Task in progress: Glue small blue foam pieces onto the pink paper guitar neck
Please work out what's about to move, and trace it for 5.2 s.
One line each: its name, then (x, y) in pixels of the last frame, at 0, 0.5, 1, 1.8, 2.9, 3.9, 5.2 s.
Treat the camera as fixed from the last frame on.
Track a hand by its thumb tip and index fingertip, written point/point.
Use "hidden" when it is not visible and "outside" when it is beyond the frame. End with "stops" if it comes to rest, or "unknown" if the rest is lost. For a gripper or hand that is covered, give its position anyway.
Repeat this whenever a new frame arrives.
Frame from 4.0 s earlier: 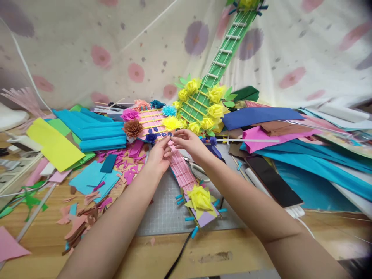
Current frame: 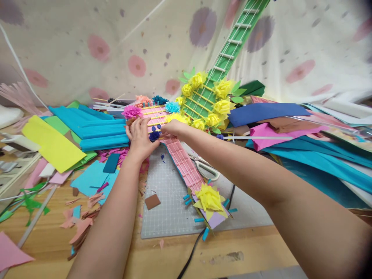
dark blue hot glue gun: (219, 137) (219, 137) (219, 137) (219, 137) (229, 134) (229, 134) (225, 136)
small blue foam petal: hidden hidden (154, 128) (154, 128) hidden hidden (172, 141)
left hand: (158, 139)/(151, 119) (156, 139)/(153, 120) (133, 124)/(125, 110) (152, 122)/(149, 124) (155, 120)/(154, 119) (154, 129)/(152, 130) (173, 144)/(174, 139)

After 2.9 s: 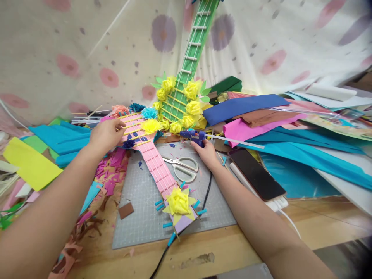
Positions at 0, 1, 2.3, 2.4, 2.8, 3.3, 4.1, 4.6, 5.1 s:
dark blue hot glue gun: (195, 136) (195, 136) (193, 139) (192, 140) (192, 137) (189, 139) (186, 141) (179, 149) (178, 149)
left hand: (126, 131)/(127, 129) (129, 139)/(127, 140) (146, 152)/(148, 146) (146, 152)/(148, 147) (148, 145)/(150, 144) (145, 149)/(147, 147) (148, 146)/(147, 142) (153, 149)/(151, 150) (153, 149)/(151, 150)
right hand: (191, 141)/(193, 141) (191, 142)/(193, 141) (190, 143)/(194, 142) (189, 143)/(194, 142) (188, 142)/(191, 142) (185, 144)/(188, 143) (179, 148)/(183, 149) (174, 156)/(174, 152) (173, 157)/(172, 151)

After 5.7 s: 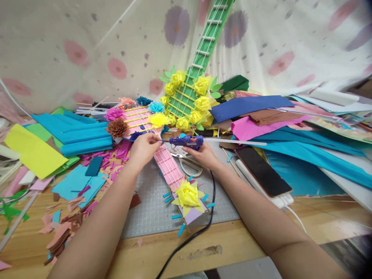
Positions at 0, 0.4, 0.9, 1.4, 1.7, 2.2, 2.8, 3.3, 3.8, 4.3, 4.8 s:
dark blue hot glue gun: (188, 142) (192, 141) (199, 137) stops
small blue foam petal: (162, 142) (158, 138) (126, 125) (120, 128) hidden hidden hidden hidden hidden hidden hidden
left hand: (161, 143)/(160, 143) (156, 138)/(156, 138) (130, 128)/(124, 121) (121, 129)/(117, 127) (117, 131)/(115, 131) (116, 135)/(110, 131) (126, 137)/(124, 132) (128, 138)/(126, 132) (128, 131)/(128, 132) (123, 123)/(129, 131) (120, 123)/(123, 130)
right hand: (183, 148)/(182, 146) (187, 145)/(190, 145) (195, 142)/(203, 138) (196, 144)/(206, 154) (174, 140)/(181, 141) (128, 142)/(126, 139) (136, 139)/(134, 141) (137, 139)/(135, 141) (137, 139)/(135, 140) (136, 139)/(135, 140) (142, 134)/(142, 133)

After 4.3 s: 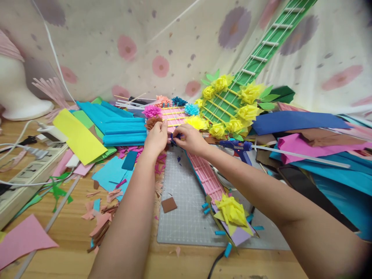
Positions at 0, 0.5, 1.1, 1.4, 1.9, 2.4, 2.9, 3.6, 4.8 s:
dark blue hot glue gun: (237, 146) (237, 146) (237, 146) (237, 146) (239, 146) (250, 141) (241, 155) (241, 155) (241, 149)
small blue foam petal: (179, 159) (179, 159) (179, 159) (180, 157) (180, 159) (196, 153) (203, 151) (204, 152) (186, 123)
left hand: (166, 120)/(167, 129) (164, 120)/(163, 127) (178, 158)/(172, 158) (180, 163)/(180, 158) (178, 157)/(179, 158) (200, 155)/(196, 157) (203, 155)/(204, 157) (204, 155)/(206, 158) (190, 127)/(186, 127)
right hand: (175, 138)/(174, 139) (185, 135)/(185, 134) (238, 166)/(248, 171) (239, 159)/(255, 161) (232, 156)/(237, 151) (243, 150)/(238, 150) (234, 161)/(235, 167) (233, 162)/(235, 167) (233, 154)/(240, 151)

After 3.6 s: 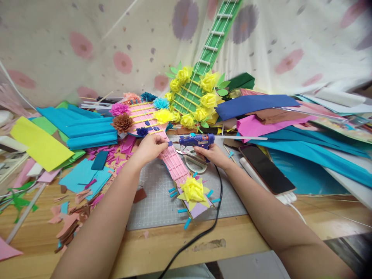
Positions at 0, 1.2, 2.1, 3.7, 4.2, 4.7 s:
dark blue hot glue gun: (198, 141) (205, 136) (201, 132) stops
small blue foam petal: (170, 143) (146, 118) (161, 128) hidden hidden hidden
left hand: (168, 146)/(169, 148) (147, 121)/(145, 122) (163, 130)/(162, 131) (141, 133)/(136, 120) (142, 133)/(136, 120) (139, 135)/(136, 121)
right hand: (193, 148)/(199, 153) (200, 141)/(208, 139) (157, 128)/(162, 129) unknown

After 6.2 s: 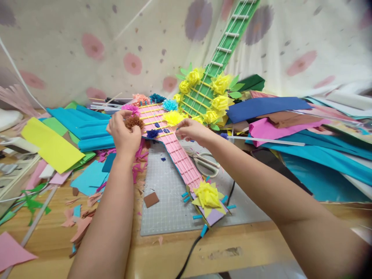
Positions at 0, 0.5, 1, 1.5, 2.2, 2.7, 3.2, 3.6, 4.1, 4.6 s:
small blue foam petal: hidden (192, 139) (192, 139) (186, 140) (173, 141) (170, 142) (172, 142) (171, 141) (172, 142) (174, 142)
left hand: (134, 128)/(132, 115) (163, 125)/(165, 118) (189, 138)/(194, 136) (192, 137)/(191, 134) (174, 144)/(168, 140) (170, 141)/(166, 142) (170, 139)/(168, 142) (169, 137)/(167, 140) (170, 139)/(168, 138) (171, 142)/(172, 137)
right hand: (176, 134)/(178, 130) (207, 150)/(208, 154) (212, 147)/(214, 143) (214, 140)/(213, 139) stops

